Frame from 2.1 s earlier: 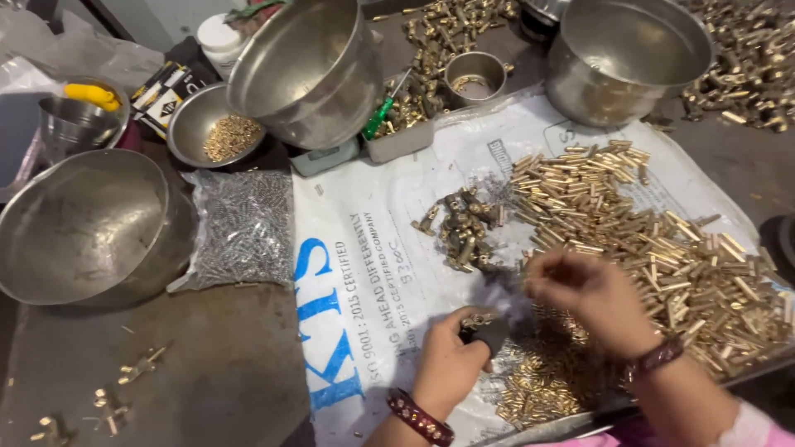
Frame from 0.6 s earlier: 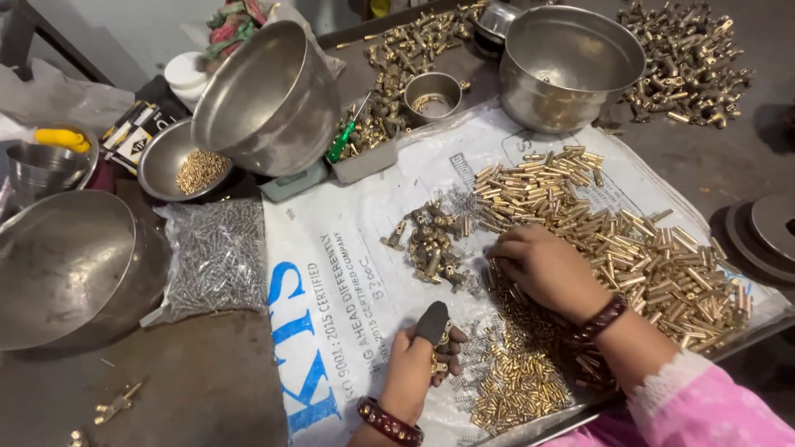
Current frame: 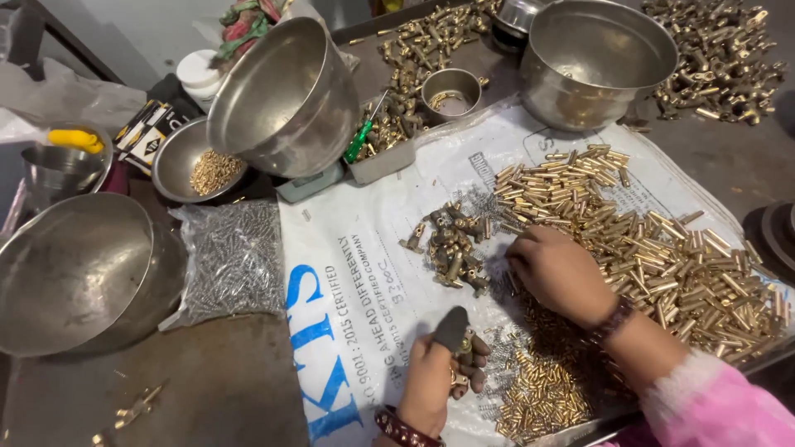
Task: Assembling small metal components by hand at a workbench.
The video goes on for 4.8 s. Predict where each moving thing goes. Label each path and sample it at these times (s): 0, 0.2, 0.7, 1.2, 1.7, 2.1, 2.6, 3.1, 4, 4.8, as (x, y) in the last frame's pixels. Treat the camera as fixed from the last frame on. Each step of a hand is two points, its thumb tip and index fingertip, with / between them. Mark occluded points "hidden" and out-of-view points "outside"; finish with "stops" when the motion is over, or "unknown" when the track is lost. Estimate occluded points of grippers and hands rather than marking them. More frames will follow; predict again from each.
bunch of brass fittings: (462, 360) (459, 365) (458, 369) (465, 391) (448, 370) (458, 330) (453, 337) (464, 351) (460, 341) (472, 349)
left hand: (457, 315)/(479, 352) (442, 313)/(472, 345) (448, 316)/(473, 344) (469, 337)/(483, 375) (449, 339)/(461, 336) (486, 342)/(472, 315) (464, 352)/(456, 310) (473, 369)/(448, 310) (470, 354)/(453, 333) (481, 366)/(489, 351)
right hand: (512, 262)/(514, 254) (494, 347)/(488, 334) (481, 354)/(478, 340) (490, 377)/(491, 367) (471, 307)/(466, 290) (517, 260)/(518, 248) (486, 279)/(487, 265) (480, 347)/(473, 329) (495, 309)/(487, 297) (517, 319)/(505, 301)

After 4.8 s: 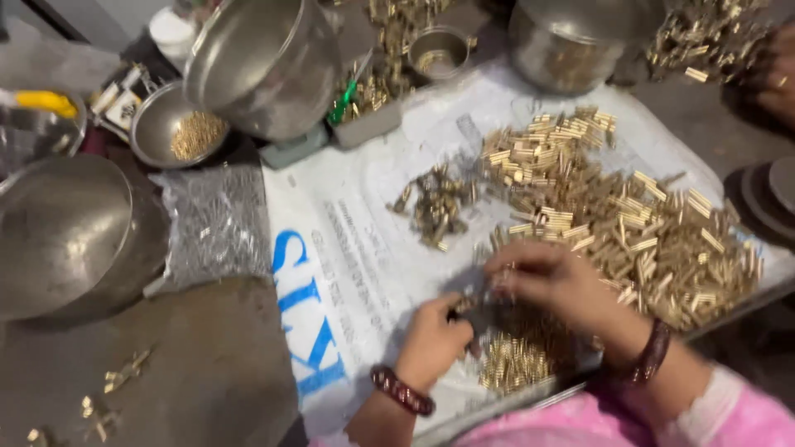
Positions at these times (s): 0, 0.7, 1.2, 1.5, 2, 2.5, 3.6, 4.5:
bunch of brass fittings: (465, 308) (458, 337) (437, 313) (437, 311) (440, 320) (443, 329) (457, 302) (436, 318)
left hand: (473, 322)/(481, 310) (474, 303)/(488, 311) (437, 276)/(458, 296) (435, 270)/(461, 294) (434, 276)/(455, 284) (440, 276)/(466, 289) (474, 308)/(477, 293) (433, 290)/(446, 271)
right hand: (508, 275)/(497, 259) (488, 306)/(476, 286) (477, 252)/(475, 247) (474, 239)/(484, 233) (463, 302)/(457, 289) (465, 310)/(463, 298) (485, 220)/(475, 213) (494, 231)/(496, 221)

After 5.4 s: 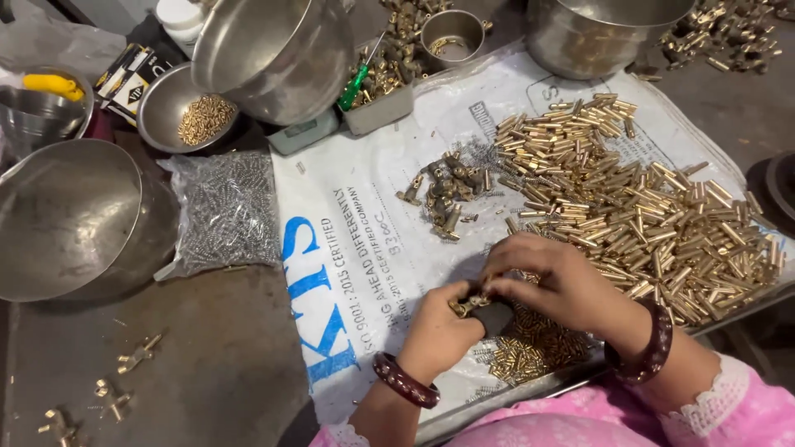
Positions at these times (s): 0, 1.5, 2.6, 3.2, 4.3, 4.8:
bunch of brass fittings: (471, 303) (460, 316) (167, 337) stops
bunch of brass fittings: hidden hidden (421, 185) hidden (468, 292) (476, 301)
left hand: (484, 319)/(487, 298) (449, 271)/(463, 276) (411, 215)/(410, 190) (401, 250)/(409, 212) (484, 308)/(487, 285) (486, 316)/(490, 296)
right hand: (495, 292)/(490, 280) (480, 290)/(477, 276) (505, 295)/(506, 284) (519, 286)/(521, 271) (487, 280)/(476, 265) (490, 204)/(489, 187)

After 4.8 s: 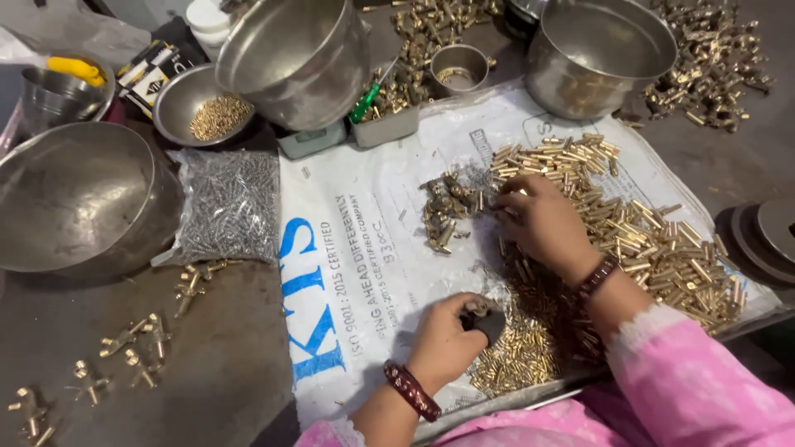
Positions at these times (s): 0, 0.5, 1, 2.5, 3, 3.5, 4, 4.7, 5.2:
bunch of brass fittings: (478, 309) (478, 299) (488, 306) (469, 312) (463, 303) (461, 308) (456, 303) (461, 325) (467, 315)
left hand: (487, 324)/(492, 306) (486, 317)/(499, 295) (490, 335)/(493, 312) (473, 281)/(487, 309) (457, 268)/(479, 310) (457, 264)/(477, 308) (442, 260)/(461, 293) (464, 282)/(479, 310) (461, 289)/(484, 299)
right hand: (497, 218)/(497, 203) (505, 224)/(499, 210) (507, 300)/(497, 287) (519, 252)/(519, 244) (514, 267)/(499, 255) (523, 268)/(512, 258) (475, 297)/(474, 283) (483, 320)/(483, 304) (463, 240)/(453, 224)

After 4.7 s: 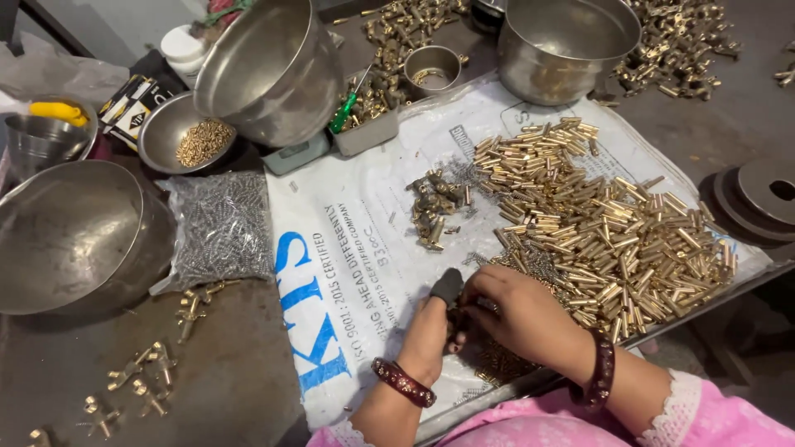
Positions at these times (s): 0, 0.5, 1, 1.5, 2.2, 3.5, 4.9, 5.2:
bunch of brass fittings: (455, 322) (460, 311) (458, 312) (454, 305) (466, 294) (456, 295) (459, 304) (449, 307)
left hand: (453, 279)/(471, 305) (452, 286)/(475, 294) (451, 298)/(455, 273) (452, 296)/(452, 272) (484, 301)/(485, 285) (461, 311)/(475, 289) (458, 266)/(477, 290) (447, 266)/(468, 295)
right hand: (473, 315)/(472, 299) (448, 238)/(436, 223) (451, 229)/(451, 220) (460, 246)/(463, 239) (491, 265)/(476, 249) (491, 226)/(489, 216) (507, 292)/(494, 274) (497, 286)/(496, 272)

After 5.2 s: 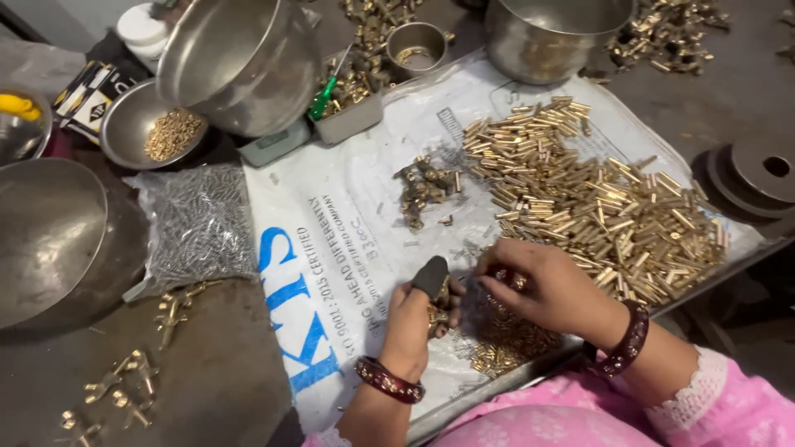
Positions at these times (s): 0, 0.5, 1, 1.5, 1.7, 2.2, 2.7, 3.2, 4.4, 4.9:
bunch of brass fittings: (439, 308) (439, 308) (443, 311) (446, 314) (444, 312) (419, 275) (454, 291) (451, 290) (450, 288) (453, 310)
left hand: (435, 265)/(458, 294) (421, 265)/(446, 277) (427, 261)/(454, 279) (434, 268)/(462, 286) (441, 274)/(461, 293) (443, 279)/(436, 258) (474, 306)/(461, 291) (470, 302)/(463, 284) (458, 301)/(462, 278) (467, 287)/(477, 289)
right hand: (488, 285)/(487, 269) (454, 289)/(453, 273) (459, 293)/(459, 276) (468, 263)/(469, 252) (444, 199)/(439, 180) (473, 211)/(463, 193) (470, 267)/(458, 251) (467, 255)/(462, 247) (475, 256)/(466, 249) (480, 279)/(467, 263)

